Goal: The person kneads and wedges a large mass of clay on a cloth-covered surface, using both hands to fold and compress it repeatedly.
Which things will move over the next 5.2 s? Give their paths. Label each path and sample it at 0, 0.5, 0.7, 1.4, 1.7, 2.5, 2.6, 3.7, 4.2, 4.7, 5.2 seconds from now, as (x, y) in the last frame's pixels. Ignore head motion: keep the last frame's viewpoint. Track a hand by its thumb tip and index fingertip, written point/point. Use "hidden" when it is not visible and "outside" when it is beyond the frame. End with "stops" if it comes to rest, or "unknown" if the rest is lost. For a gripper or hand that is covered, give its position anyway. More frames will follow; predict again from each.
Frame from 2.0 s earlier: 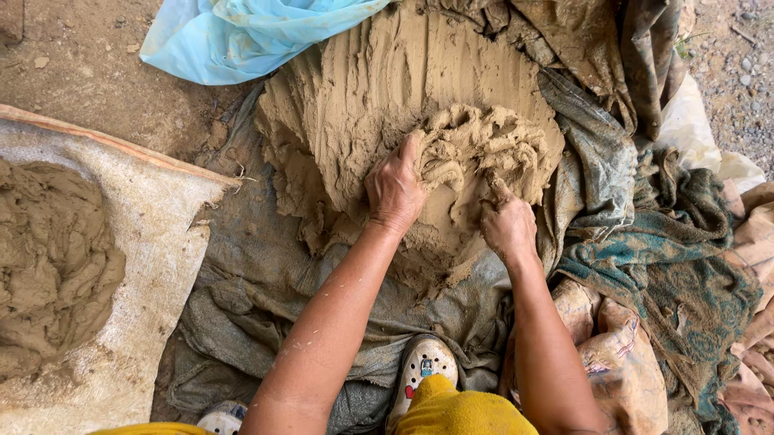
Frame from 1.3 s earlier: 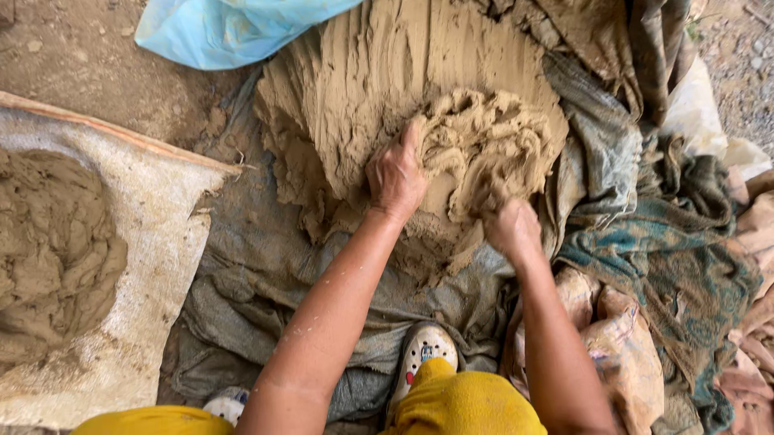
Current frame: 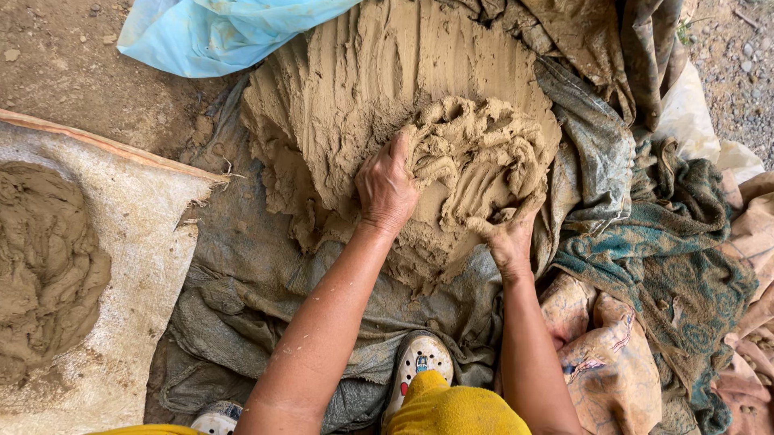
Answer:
kneaded lump of wet clay: (474, 155) (482, 154) (483, 155) (467, 149) (451, 252) (453, 173) (453, 173) (439, 200) (460, 126) (446, 210) (453, 153)
left hand: (397, 161)/(404, 127) (402, 164)/(407, 127) (402, 164)/(408, 126) (405, 158)/(404, 125) (432, 242)/(401, 215) (437, 189)/(404, 124) (442, 207)/(405, 122) (418, 262)/(400, 158) (407, 121)/(417, 115) (432, 259)/(416, 153) (404, 126)/(417, 121)
right hand: (473, 215)/(541, 180) (529, 169)/(550, 157) (517, 189)/(562, 174) (491, 160)/(520, 125) (465, 278)/(511, 246) (512, 183)/(545, 131) (488, 190)/(522, 107) (435, 266)/(478, 192) (485, 146)/(491, 119) (459, 270)/(505, 187) (485, 163)/(486, 140)

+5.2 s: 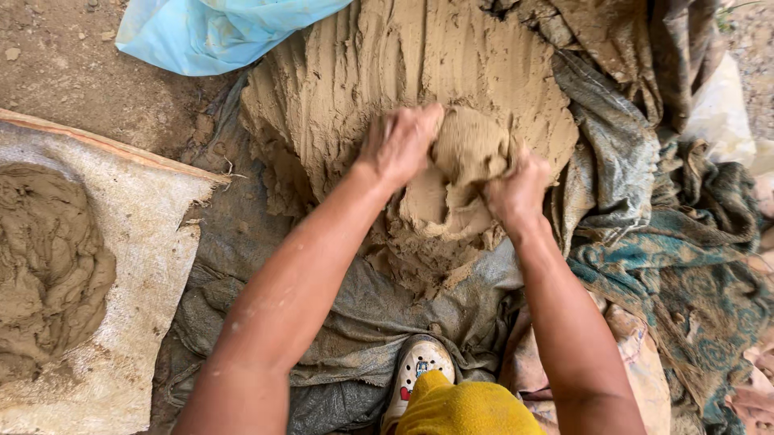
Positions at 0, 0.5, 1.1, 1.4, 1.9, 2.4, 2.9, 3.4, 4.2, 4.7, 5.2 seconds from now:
kneaded lump of wet clay: (462, 157) (460, 158) (463, 163) (453, 159) (454, 156) (464, 150) (467, 162) (465, 161) (460, 178) (465, 215) (471, 161)
left hand: (411, 128)/(425, 124) (411, 131)/(425, 118) (423, 117)/(423, 124) (405, 121)/(411, 127) (407, 119)/(417, 120) (410, 119)/(418, 124) (412, 121)/(426, 101) (421, 115)/(427, 102) (423, 151)/(437, 129) (452, 247)/(446, 151) (442, 144)/(436, 123)
right hand: (495, 168)/(497, 144) (447, 195)/(537, 129) (494, 145)/(518, 124) (470, 137)/(470, 133) (467, 183)/(461, 171) (446, 200)/(445, 187) (517, 237)/(507, 234) (541, 89)/(550, 90) (475, 184)/(494, 139) (465, 274)/(536, 201) (504, 158)/(500, 133)

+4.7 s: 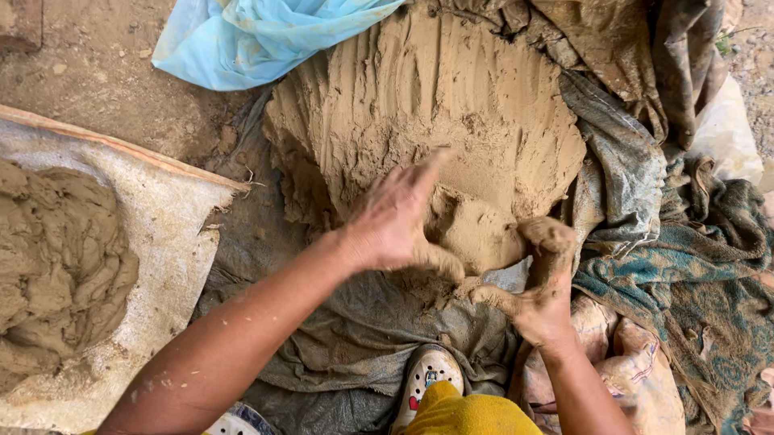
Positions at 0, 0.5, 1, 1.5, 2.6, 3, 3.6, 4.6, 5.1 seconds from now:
kneaded lump of wet clay: (469, 230) (477, 176) (466, 249) (465, 210) hidden outside outside hidden hidden
left hand: (456, 261)/(452, 166) (449, 159)/(443, 137) (439, 258)/(472, 202) (446, 173)/(460, 161) unknown
right hand: (468, 289)/(540, 218) (510, 173)/(507, 149) (476, 270)/(496, 218) (498, 211)/(495, 178) unknown

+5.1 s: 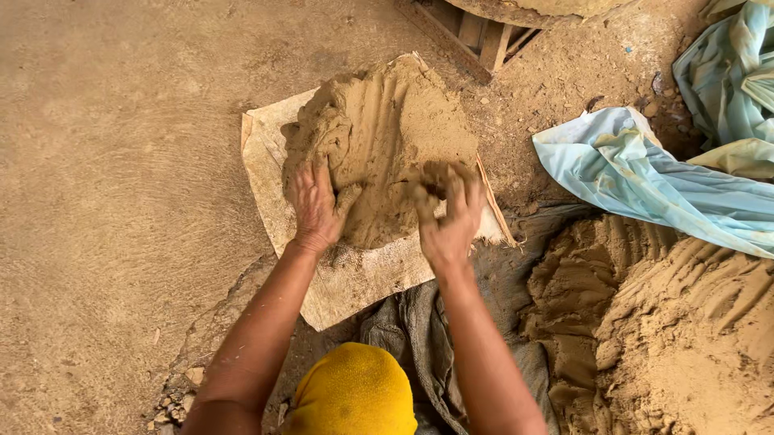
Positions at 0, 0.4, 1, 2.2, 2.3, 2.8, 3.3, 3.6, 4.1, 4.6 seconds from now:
left hand: (359, 195)/(324, 158) (351, 191)/(324, 162) (387, 201)/(336, 157) (459, 259)/(477, 193) (485, 276)/(513, 225) (554, 378)/(619, 358) (596, 394)/(634, 364) outside outside (643, 373)/(665, 322)
right hand: (416, 183)/(439, 159) (389, 166)/(406, 143) (464, 213)/(460, 219) outside outside outside outside outside outside outside

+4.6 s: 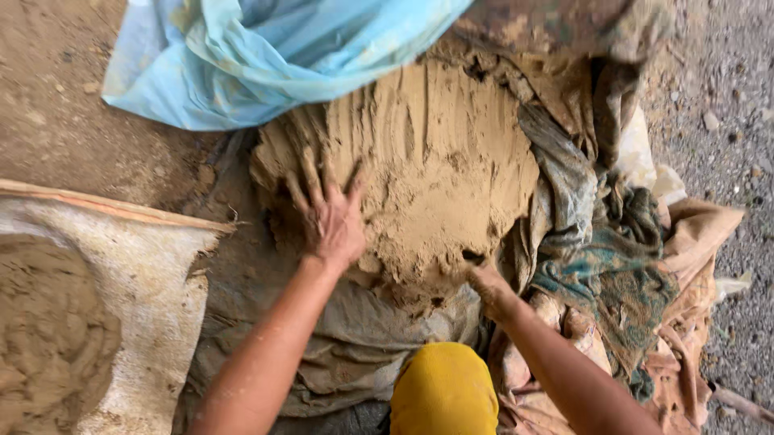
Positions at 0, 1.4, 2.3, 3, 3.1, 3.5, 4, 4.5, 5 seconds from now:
kneaded lump of wet clay: hidden (423, 320) (434, 308) (447, 334) (467, 312) (420, 244) (413, 211) (423, 218) (426, 212)
left hand: (389, 207)/(363, 151) (407, 303)/(399, 310) (403, 290)/(375, 298) (399, 299)/(382, 269) (401, 302)/(355, 237) (354, 256)/(352, 223) (358, 190)/(388, 160) (428, 260)/(386, 210) (350, 179)/(368, 148)
right hand: (458, 271)/(467, 255) (439, 297)/(453, 305) (452, 278)/(463, 291) (483, 354)/(502, 316) (511, 339)/(527, 299) (493, 273)/(496, 254) (453, 190)/(456, 169) (441, 194)/(437, 182) (425, 261)/(507, 222)

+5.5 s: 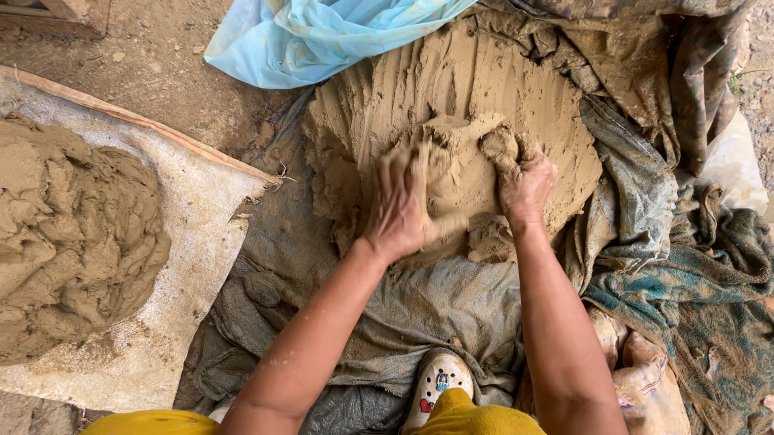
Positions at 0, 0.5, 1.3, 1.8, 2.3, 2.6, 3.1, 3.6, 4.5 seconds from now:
kneaded lump of wet clay: (462, 167) (457, 164) (467, 169) (463, 157) (461, 157) (461, 157) (463, 158) (442, 167) (460, 188)
left hand: (444, 205)/(417, 148) (411, 158)/(407, 123) (432, 200)/(417, 166) (396, 147)/(403, 114) (432, 226)/(405, 149) (416, 178)/(403, 130) (422, 173)/(395, 124) (426, 184)/(392, 125) (411, 283)/(406, 203)
right hand: (529, 142)/(509, 141) (475, 198)/(511, 167) (511, 171)/(521, 154) (445, 217)/(541, 179) (513, 153)/(525, 139) (472, 214)/(560, 165) (519, 167)/(553, 160) (451, 192)/(480, 98) (445, 259)/(446, 219)

